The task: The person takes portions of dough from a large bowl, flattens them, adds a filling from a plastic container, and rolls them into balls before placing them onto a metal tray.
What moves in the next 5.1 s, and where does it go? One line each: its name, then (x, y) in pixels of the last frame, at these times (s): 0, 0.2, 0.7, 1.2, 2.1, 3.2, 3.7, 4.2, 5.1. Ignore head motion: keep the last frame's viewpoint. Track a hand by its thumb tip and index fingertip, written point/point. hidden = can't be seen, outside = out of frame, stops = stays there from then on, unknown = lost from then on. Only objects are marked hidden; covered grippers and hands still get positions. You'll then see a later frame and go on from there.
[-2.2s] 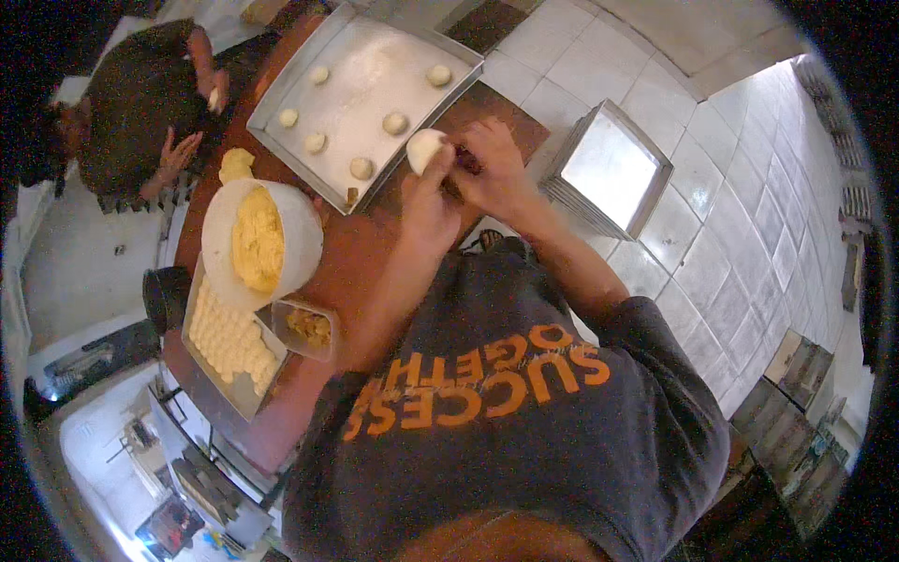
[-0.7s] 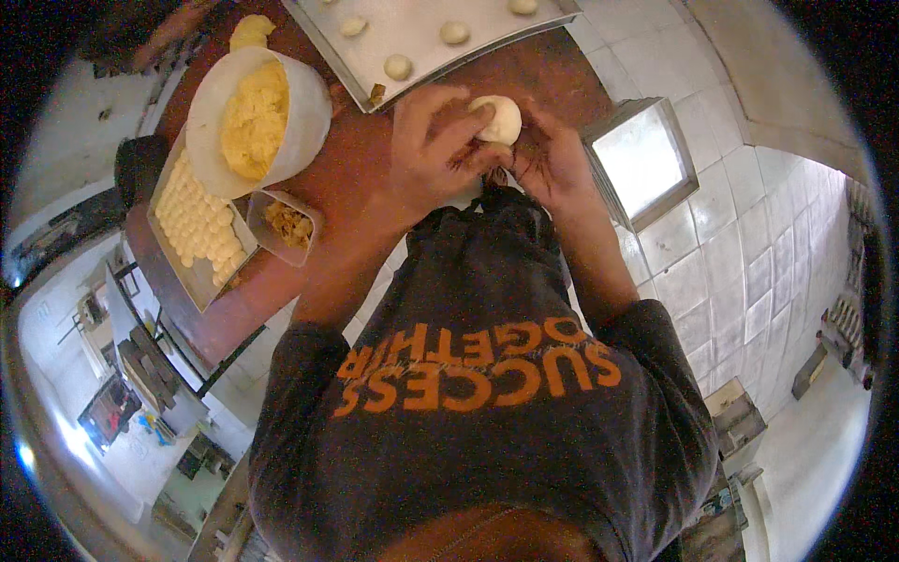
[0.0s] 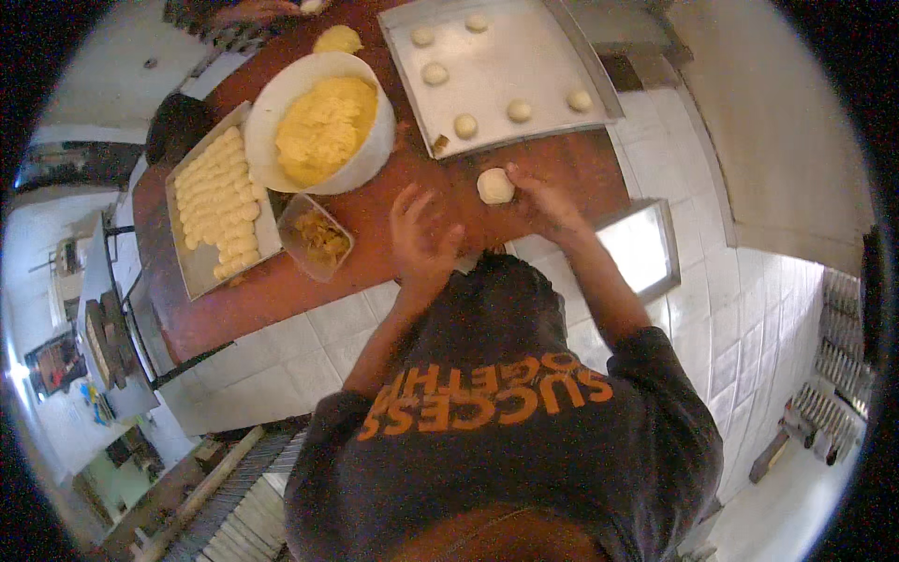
pale dough ball: (494, 185) (520, 11) (500, 66) (492, 62) stops
pale dough ball: hidden hidden hidden hidden (231, 216) (267, 300) (286, 281) (291, 280) (273, 233)
left hand: (449, 221)/(431, 197) (361, 259)/(343, 247) (300, 335)/(293, 330) (276, 227)/(270, 216) (229, 212)/(229, 209) (272, 303)/(264, 298) (294, 286)/(285, 283) (301, 285)/(292, 280) (255, 239)/(270, 226)
right hand: (508, 166)/(491, 165) (516, 26)/(521, 5) (497, 73)/(496, 62) (445, 205)/(449, 191) (359, 216)/(360, 200) (327, 148)/(328, 129) (336, 137)/(337, 127) (335, 135)/(338, 127) (273, 182)/(274, 177)

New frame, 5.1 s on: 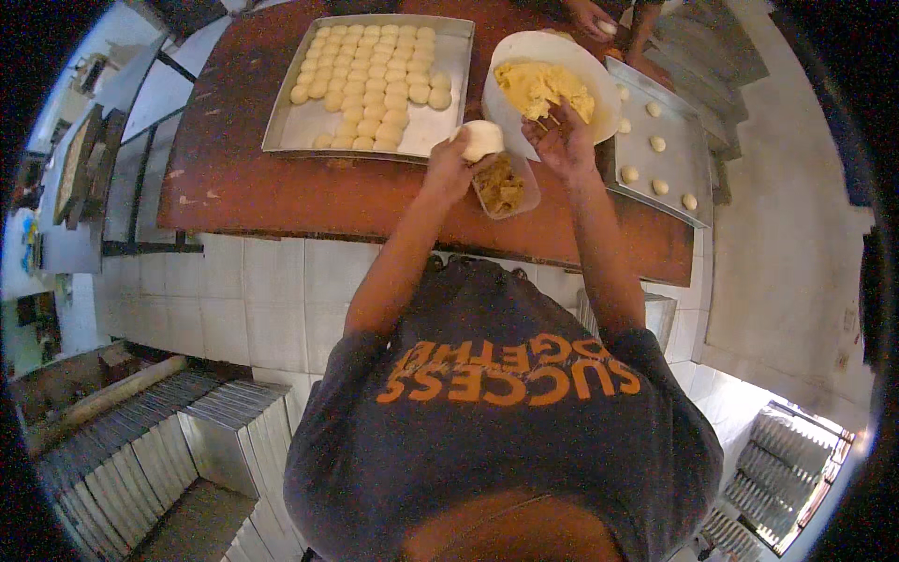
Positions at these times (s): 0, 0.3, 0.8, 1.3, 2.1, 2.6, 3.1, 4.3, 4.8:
pale dough ball: (482, 139) (509, 139) (471, 138) (482, 135) (501, 162) (586, 187) (640, 227) (668, 225) (673, 205)
left hand: (461, 130)/(477, 131) (489, 122)/(508, 127) (442, 129)/(470, 125) (465, 138)/(495, 133) (520, 148)/(525, 152) (615, 191)/(619, 193) (672, 237)/(673, 237) (702, 248)/(699, 243) (709, 252)/(712, 230)
right hand: (557, 103)/(544, 100) (528, 123)/(525, 116) (511, 128)/(510, 120) (496, 147)/(498, 130) (519, 178)/(530, 158) (620, 211)/(627, 193) (675, 249)/(682, 240) (700, 263)/(709, 256) (725, 267)/(733, 262)

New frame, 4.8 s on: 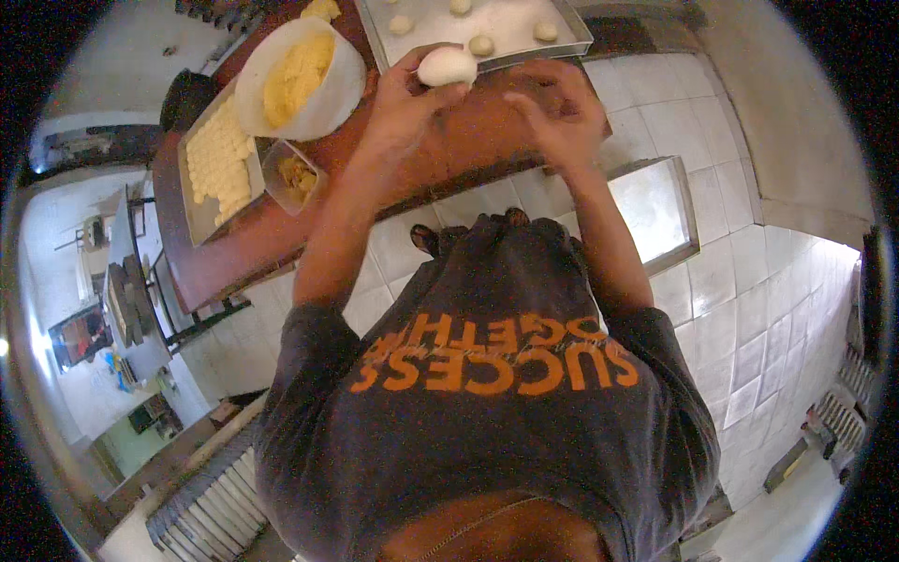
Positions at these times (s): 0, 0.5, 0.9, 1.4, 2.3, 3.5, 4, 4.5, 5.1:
pale dough ball: (447, 66) (544, 98) (524, 129) (522, 71) (514, 1) (514, 1) hidden hidden hidden
metal baking tray: (649, 214) (649, 214) (649, 214) (649, 214) (654, 216) (724, 173) outside outside (411, 6)
pale dough ball: hidden hidden hidden hidden hidden hidden (254, 142) (254, 142) (275, 130)
left hand: (475, 91)/(466, 59) (531, 108)/(547, 92) (520, 143)/(508, 110) (349, 235)/(343, 229) (440, 259)/(438, 250) (357, 313)/(355, 310) (380, 296)/(382, 292) (272, 260)/(265, 263) (269, 139)/(265, 135)
right hand: (511, 91)/(517, 73) (576, 86)/(548, 79) (546, 110)/(515, 109) outside (614, 233)/(613, 240) (682, 233)/(713, 234) (472, 24)/(475, 6) (464, 56)/(465, 29) (446, 171)/(464, 153)

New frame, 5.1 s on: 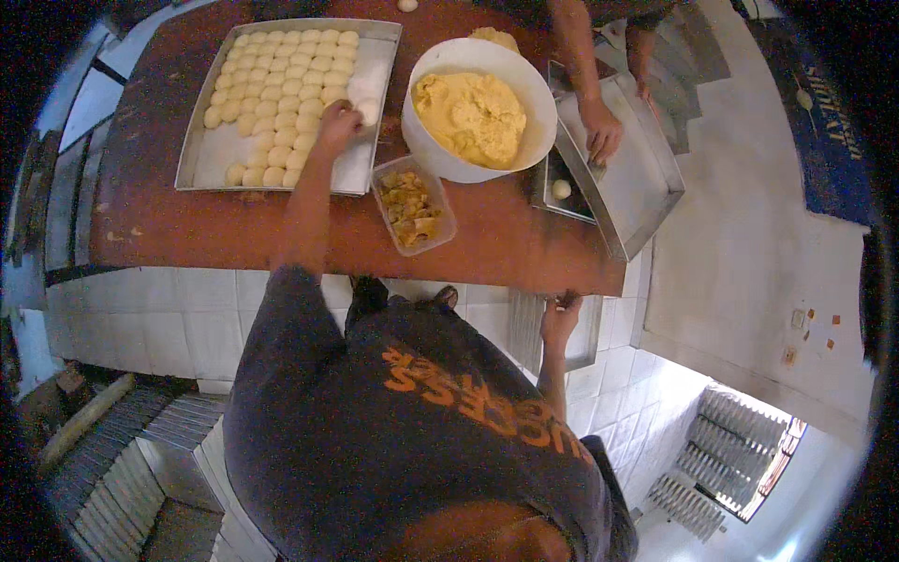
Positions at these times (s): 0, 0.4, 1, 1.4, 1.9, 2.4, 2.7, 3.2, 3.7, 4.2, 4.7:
pale dough ball: (364, 112) (337, 229) (311, 226) (411, 182) (407, 160) (410, 173) (395, 174) (406, 174) (404, 165) (416, 166) (419, 189)
left hand: (350, 117)/(340, 106) (327, 232)/(320, 203) (317, 226)/(312, 225) (399, 176)/(408, 167) (383, 159)/(409, 149) (424, 165)/(417, 155) (411, 163)/(411, 160) (405, 174)/(421, 171) (417, 164)/(429, 160) (422, 160)/(441, 159) (434, 187)/(442, 182)
right hand: (550, 287)/(566, 280) (471, 123)/(470, 98) (498, 122)/(496, 121) (428, 184)/(426, 171) (418, 168)/(429, 151) (418, 188)/(428, 166) (417, 193)/(420, 173) (417, 198)/(422, 175) (426, 180)/(434, 170) (432, 185)/(438, 175) (448, 201)/(450, 188)

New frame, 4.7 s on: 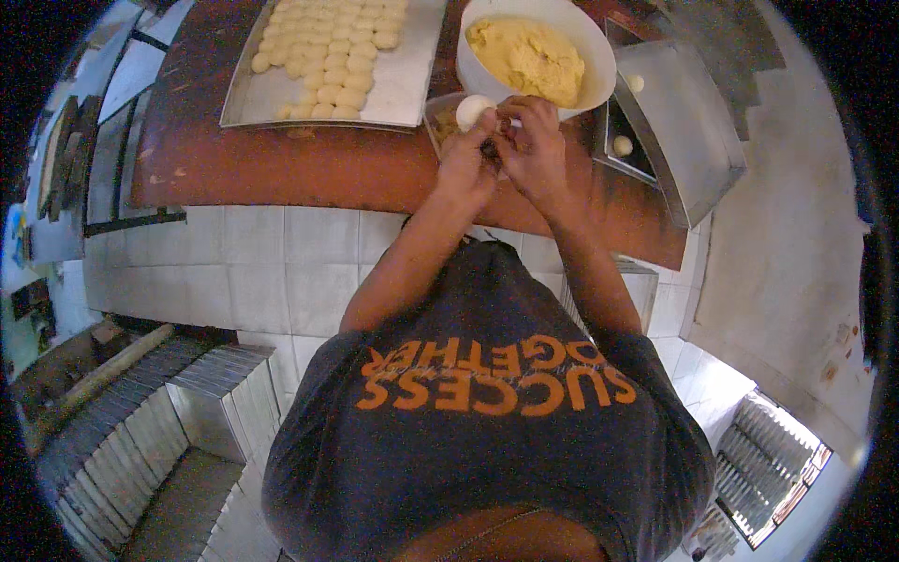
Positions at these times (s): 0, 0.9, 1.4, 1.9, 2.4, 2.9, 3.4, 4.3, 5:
pale dough ball: (475, 114) (650, 227) (685, 271) (658, 244) (670, 184) (684, 187) stops
pale dough ball: hidden hidden hidden hidden (453, 38) (388, 40) (343, 107) (381, 130) (480, 93)
left hand: (490, 112)/(499, 111) (649, 237)/(664, 219) (685, 284)/(697, 282) (613, 209)/(603, 200) (468, 184)/(463, 175) (396, 51)/(376, 44) (356, 108)/(353, 96) (381, 126)/(389, 123) (429, 83)/(477, 86)
right hand: (504, 127)/(507, 112) (671, 226)/(665, 215) (700, 275)/(689, 262) (676, 244)/(671, 229) (672, 183)/(679, 179) (584, 223)/(590, 217) (558, 155)/(565, 141) (547, 78)/(537, 74) (513, 78)/(505, 73)

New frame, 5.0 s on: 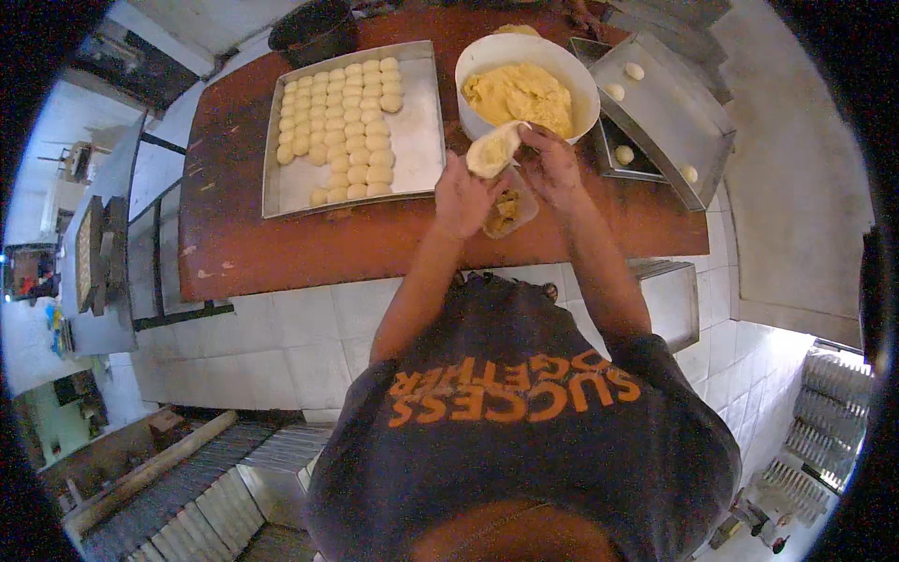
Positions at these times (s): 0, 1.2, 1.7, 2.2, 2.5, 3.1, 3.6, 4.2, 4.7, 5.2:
pale dough ball: (494, 149) (654, 164) (658, 170) (639, 176) (638, 182) (680, 209) (682, 207) (725, 236) (722, 246) (714, 153)
left hand: (451, 151)/(490, 143) (667, 159)/(663, 162) (671, 171)/(666, 165) (644, 173)/(645, 173) (644, 179)/(642, 178) (674, 208)/(673, 206) (673, 208)/(670, 208) (704, 245)/(719, 228) (710, 258)/(722, 248) (602, 194)/(592, 171)
right hand: (518, 130)/(510, 127) (662, 180)/(668, 170) (665, 186)/(673, 177) (645, 188)/(654, 178) (644, 190)/(653, 181) (680, 221)/(688, 212) (685, 225)/(692, 216) (720, 226)/(712, 217) (716, 237)/(703, 230) (703, 157)/(705, 143)

